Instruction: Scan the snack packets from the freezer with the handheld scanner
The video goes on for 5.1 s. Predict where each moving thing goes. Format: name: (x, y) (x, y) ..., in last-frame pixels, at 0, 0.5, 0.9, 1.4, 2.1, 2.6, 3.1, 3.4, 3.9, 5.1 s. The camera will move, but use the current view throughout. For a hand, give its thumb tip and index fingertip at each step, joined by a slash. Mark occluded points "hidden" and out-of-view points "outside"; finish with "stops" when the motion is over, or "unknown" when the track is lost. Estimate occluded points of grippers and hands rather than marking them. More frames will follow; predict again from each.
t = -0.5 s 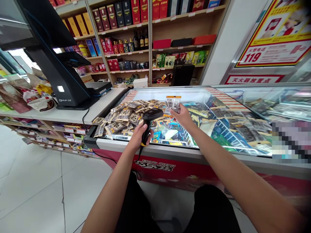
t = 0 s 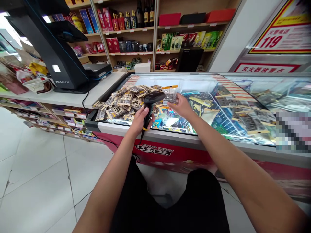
black handheld barcode scanner: (151, 104) (152, 106) (153, 106) (152, 105) (149, 103) (149, 102) (151, 105) (158, 110) (159, 109) (154, 106)
clear snack packet with yellow edges: (196, 94) (213, 96) (225, 98) hidden hidden hidden hidden hidden hidden hidden
clear snack packet with tan edges: hidden hidden hidden hidden (161, 105) (174, 95) (174, 95) (178, 92) (179, 92) hidden
left hand: (150, 107)/(152, 111) (151, 107)/(153, 111) (153, 109)/(154, 112) (151, 108)/(153, 111) (149, 106)/(151, 111) (148, 105)/(150, 110) (151, 108)/(151, 113) (157, 113)/(154, 119) (157, 113)/(154, 119) (154, 109)/(152, 115)

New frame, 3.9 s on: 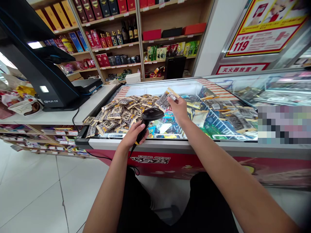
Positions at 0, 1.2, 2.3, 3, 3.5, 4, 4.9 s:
black handheld barcode scanner: (148, 119) (142, 117) (140, 115) stops
clear snack packet with yellow edges: hidden hidden (162, 100) (182, 103) (195, 105) (202, 102) hidden
left hand: (146, 124)/(145, 129) (143, 120)/(142, 125) (139, 118)/(142, 122) stops
right hand: (165, 96)/(169, 98) (165, 111)/(159, 104) (164, 99)/(161, 100) unknown

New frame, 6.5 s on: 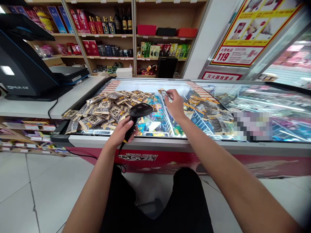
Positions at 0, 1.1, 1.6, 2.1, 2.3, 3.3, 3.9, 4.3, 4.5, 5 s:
black handheld barcode scanner: (137, 116) (133, 113) (131, 113) (130, 111) (128, 111) (135, 115) (134, 114) (133, 114) (133, 114) (126, 111)
clear snack packet with tan edges: hidden hidden (157, 95) (157, 97) (154, 101) (153, 101) (172, 99) (193, 112) (190, 109) hidden
left hand: (135, 120)/(136, 124) (132, 117)/(134, 120) (128, 116)/(132, 120) (126, 114)/(133, 120) (126, 115)/(133, 117) (132, 121)/(140, 116) (131, 120)/(137, 119) (132, 121)/(136, 119) (131, 120)/(135, 119) (125, 116)/(131, 115)
right hand: (164, 96)/(164, 93) (151, 112)/(148, 105) (154, 101)/(161, 93) (154, 101)/(156, 97) (151, 105)/(154, 101) (150, 106)/(153, 103) (172, 102)/(171, 97) (197, 116)/(193, 110) (193, 113)/(192, 110) (148, 106)/(145, 98)

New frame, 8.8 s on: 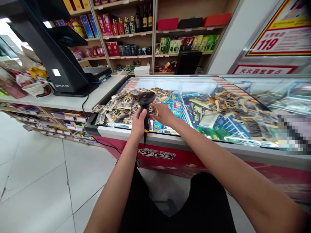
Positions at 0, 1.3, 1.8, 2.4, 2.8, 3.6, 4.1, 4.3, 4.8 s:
black handheld barcode scanner: (145, 105) (154, 109) (155, 111) (155, 111) (156, 114) (148, 108) (149, 108) (154, 111) (153, 110)
clear snack packet with tan edges: (153, 110) (171, 99) (182, 101) (218, 118) hidden hidden hidden hidden hidden
clear snack packet with tan edges: hidden hidden hidden hidden hidden (156, 114) (168, 103) (175, 101) (171, 103)
left hand: (148, 106)/(150, 109) (153, 112)/(156, 117) (156, 114)/(157, 115) (155, 115)/(157, 116) (153, 115)/(161, 118) (145, 108)/(154, 111) (147, 109)/(156, 112) (152, 112)/(157, 116) (153, 109)/(155, 115)
right hand: (150, 115)/(149, 106) (169, 105)/(170, 100) (178, 104)/(179, 99) (221, 120)/(215, 112) (220, 121)/(218, 114) (152, 120)/(149, 112) (169, 103)/(167, 102) (170, 104)/(171, 103) (168, 104)/(172, 104)

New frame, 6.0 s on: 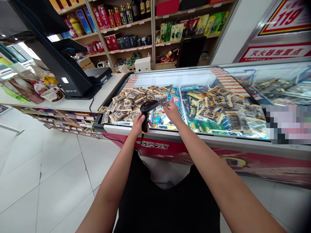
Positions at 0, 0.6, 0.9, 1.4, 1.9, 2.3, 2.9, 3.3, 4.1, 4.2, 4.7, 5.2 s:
black handheld barcode scanner: (147, 111) (147, 111) (148, 112) (147, 112) (145, 110) (146, 111) (146, 110) (147, 111) (154, 115) (154, 115) (151, 114) (150, 113)
clear snack packet with tan edges: (163, 102) (165, 103) (174, 102) (219, 112) hidden hidden hidden hidden hidden hidden hidden hidden
clear snack packet with tan edges: hidden hidden hidden hidden hidden hidden (158, 114) (169, 101) (171, 101) (171, 101) (183, 96) (225, 107)
left hand: (146, 114)/(148, 116) (146, 113)/(150, 115) (147, 115)/(150, 117) (146, 116)/(150, 116) (144, 114)/(146, 116) (143, 115)/(148, 117) (143, 114)/(148, 117) (145, 115)/(150, 116) (150, 118)/(154, 121) (150, 118)/(153, 122) (148, 116)/(153, 119) (147, 116)/(151, 118)
right hand: (161, 105)/(163, 103) (160, 105)/(162, 103) (173, 104)/(172, 99) (219, 115)/(216, 108) (161, 112)/(157, 107) unknown

